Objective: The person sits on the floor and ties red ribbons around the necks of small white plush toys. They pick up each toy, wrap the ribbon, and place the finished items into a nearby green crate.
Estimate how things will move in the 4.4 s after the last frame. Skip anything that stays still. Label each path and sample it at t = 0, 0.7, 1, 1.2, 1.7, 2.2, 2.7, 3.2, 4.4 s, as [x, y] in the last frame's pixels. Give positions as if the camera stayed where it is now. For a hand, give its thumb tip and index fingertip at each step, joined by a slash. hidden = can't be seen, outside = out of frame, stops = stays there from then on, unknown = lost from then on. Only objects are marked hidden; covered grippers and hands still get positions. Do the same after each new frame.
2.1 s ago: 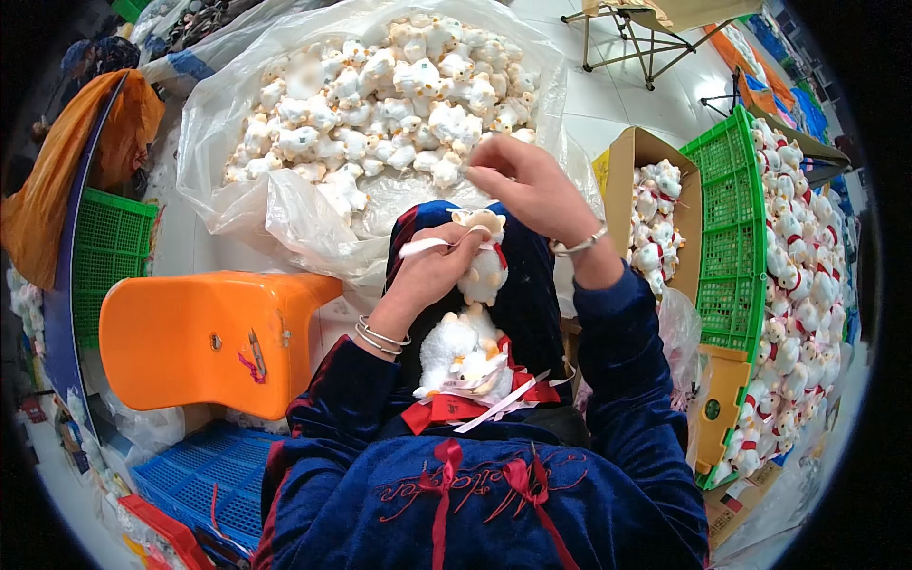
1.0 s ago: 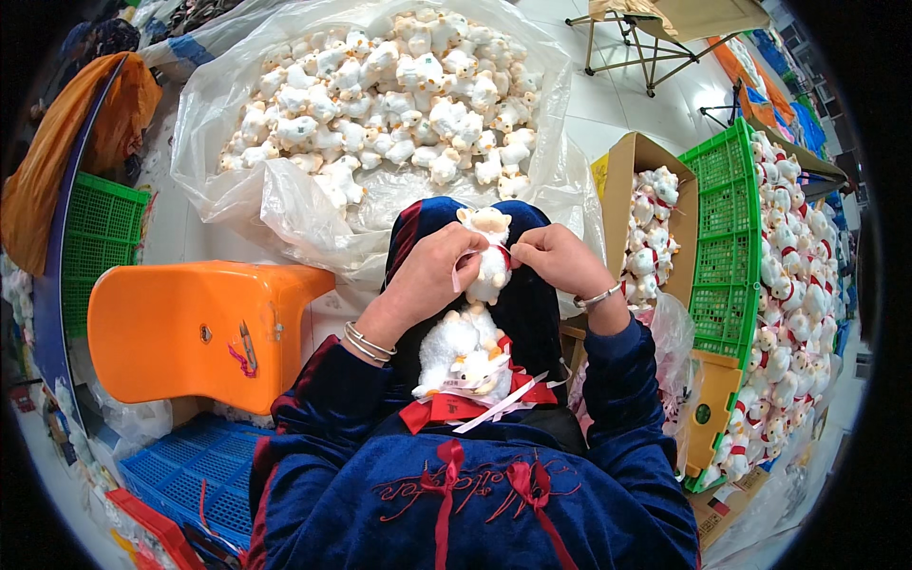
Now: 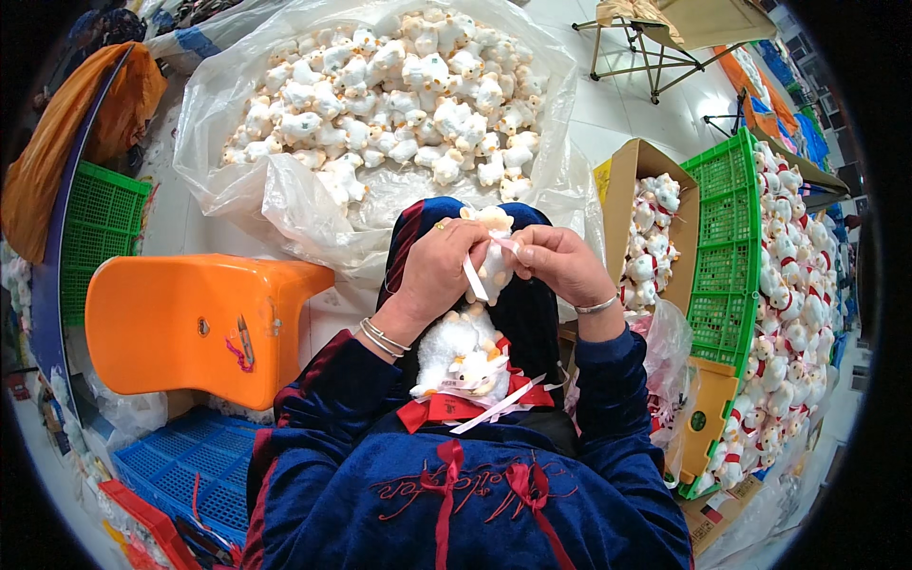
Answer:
left hand: [485, 245]/[483, 236] [491, 244]/[483, 238] [488, 249]/[483, 241] [488, 252]/[484, 244] [491, 249]/[484, 242] [491, 252]/[483, 245] [487, 257]/[480, 249] [467, 254]/[460, 250] [488, 258]/[486, 268]
right hand: [518, 248]/[509, 256] [489, 238]/[501, 233] [506, 252]/[507, 250] [512, 248]/[516, 248] [497, 250]/[507, 251] [498, 249]/[500, 242] [523, 224]/[522, 232] [514, 225]/[523, 243] [494, 260]/[499, 252]

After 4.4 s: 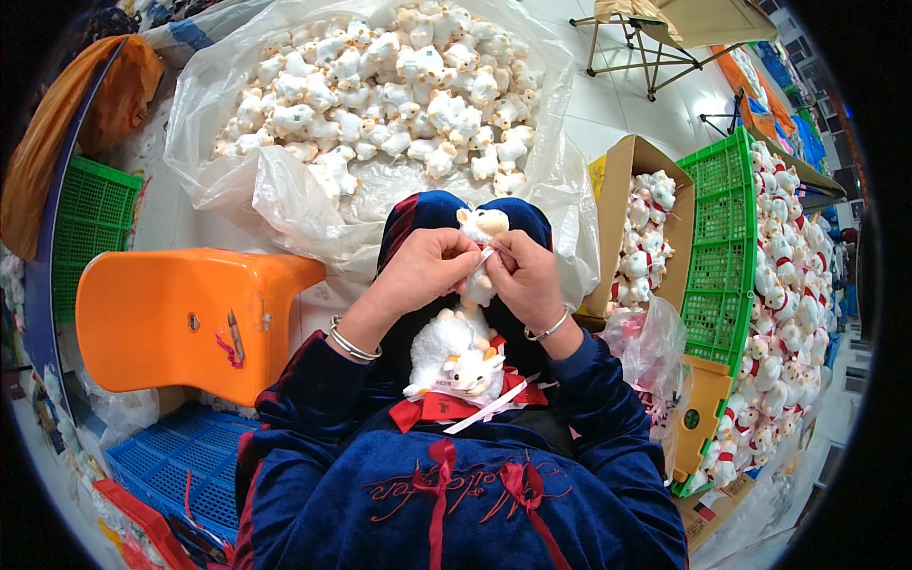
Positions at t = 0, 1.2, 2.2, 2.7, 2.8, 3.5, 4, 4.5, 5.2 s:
red bib with pale ribbon ties: [486, 251] [497, 236] [499, 246] [501, 247] [501, 246] [505, 248] [501, 245] stops
left hand: [482, 253]/[480, 263] [496, 249]/[498, 247] [491, 252]/[489, 255] stops
right hand: [488, 255]/[493, 247] [502, 237]/[502, 248] [515, 248]/[520, 256] [507, 253]/[506, 252] [503, 249]/[502, 245] [510, 260]/[515, 264] [500, 240]/[492, 230] [501, 249]/[497, 234] [494, 232]/[498, 228]

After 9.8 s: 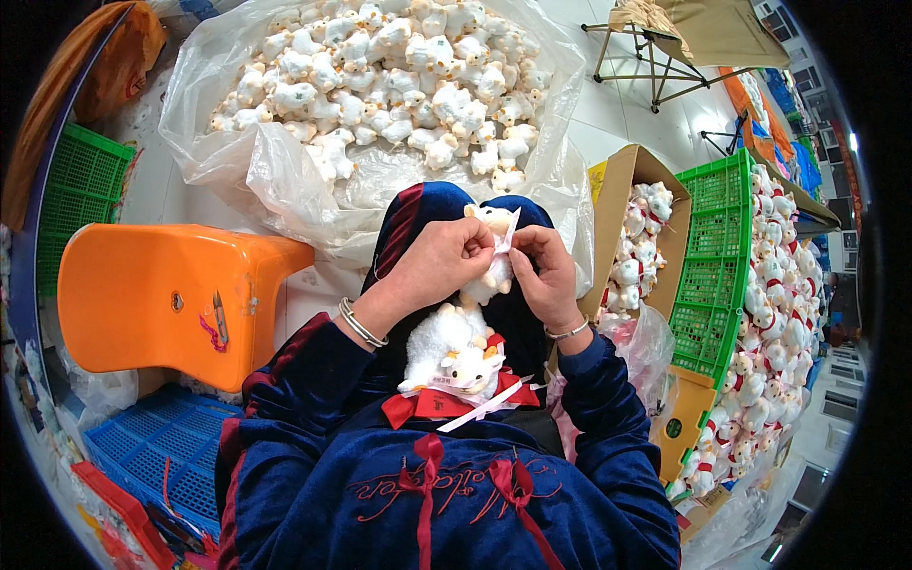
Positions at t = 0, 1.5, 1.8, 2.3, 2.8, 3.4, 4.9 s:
left hand: [490, 257]/[484, 254] [481, 235]/[470, 253] [485, 243]/[477, 245] [485, 235]/[476, 240] [494, 237]/[478, 243] [496, 243]/[477, 245] [469, 229]/[470, 250]
right hand: [511, 254]/[515, 238] [532, 238]/[515, 251] [506, 248]/[506, 252] [513, 245]/[514, 245] [540, 234]/[542, 226] [523, 264]/[525, 258] [519, 234]/[511, 248]

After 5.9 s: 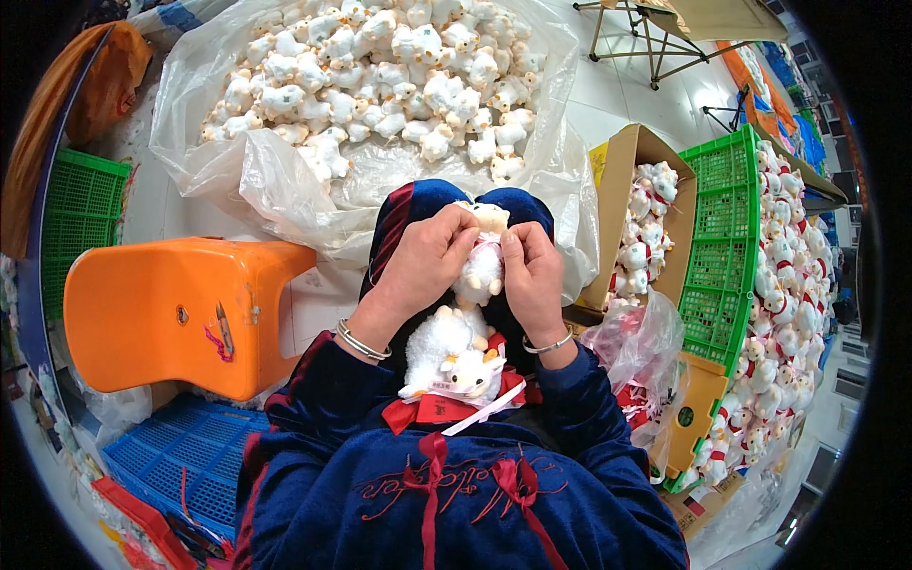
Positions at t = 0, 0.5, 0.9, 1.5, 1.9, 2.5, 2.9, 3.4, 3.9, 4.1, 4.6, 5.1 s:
small white plush toy: [483, 254] [481, 253] [481, 254] [482, 252] [483, 251] [482, 253] [479, 255] [477, 256] [478, 255] [478, 255] [478, 254] [528, 243]
red bib with pale ribbon ties: [487, 241] [481, 239] [484, 238] [486, 247] [483, 247] [487, 255] [485, 257] [483, 259] [486, 258] [484, 257] [482, 256] [521, 259]
left hand: [472, 231]/[472, 229] [469, 244]/[468, 234] [473, 235]/[461, 239] [463, 243]/[455, 250] [467, 265]/[452, 271] [463, 265]/[455, 268] [455, 240]/[453, 242] [459, 246]/[457, 253] [465, 251]/[462, 256] [462, 250]/[460, 256] [456, 248]/[458, 245] [416, 232]/[435, 242]
right hand: [505, 235]/[504, 241] [501, 239]/[501, 244] [498, 236]/[499, 244] [519, 236]/[507, 259] [513, 263]/[519, 258] [480, 282]/[500, 246] [475, 284]/[499, 247] [473, 285]/[498, 248] [472, 285]/[498, 248] [473, 284]/[499, 246] [472, 283]/[499, 243] [524, 272]/[554, 227]

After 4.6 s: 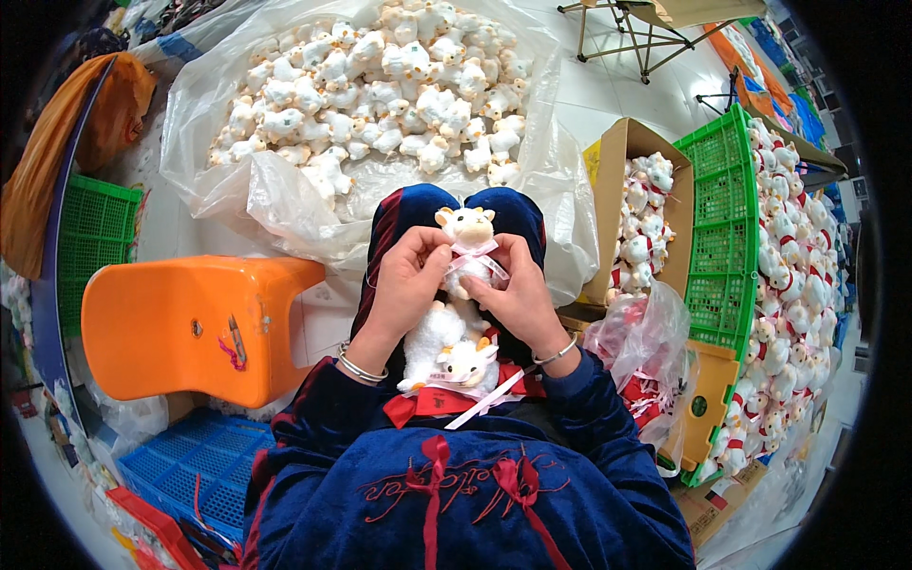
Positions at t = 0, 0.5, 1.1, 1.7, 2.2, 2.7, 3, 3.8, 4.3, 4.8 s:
small white plush toy: [469, 252] [515, 237] hidden hidden hidden hidden hidden hidden hidden hidden
red bib with pale ribbon ties: [473, 254] [509, 253] hidden hidden hidden hidden hidden hidden hidden hidden
red bib with pale ribbon ties: hidden hidden [521, 383] [500, 391] [536, 360] [500, 263] [468, 231] [457, 271] [378, 226] [396, 222]
small white plush toy: [447, 348] [447, 348] [447, 348] [447, 348] [447, 348] [447, 348] [447, 348] [447, 348] [443, 325] [469, 260]
left hand: [446, 247]/[448, 245] [407, 235]/[427, 243] [428, 243]/[438, 253] [425, 258]/[433, 266] [496, 319]/[510, 296] [491, 278]/[495, 285] [463, 246]/[473, 248] [445, 266]/[448, 257] [369, 209]/[370, 228] [380, 218]/[390, 224]
right hand: [465, 280]/[489, 241] [513, 265]/[540, 221] [556, 319]/[556, 313] [504, 383]/[506, 373] [579, 253]/[549, 277] [633, 166]/[610, 162] [590, 192]/[572, 199] [464, 266]/[470, 258] [446, 325]/[432, 268] [499, 266]/[516, 224]

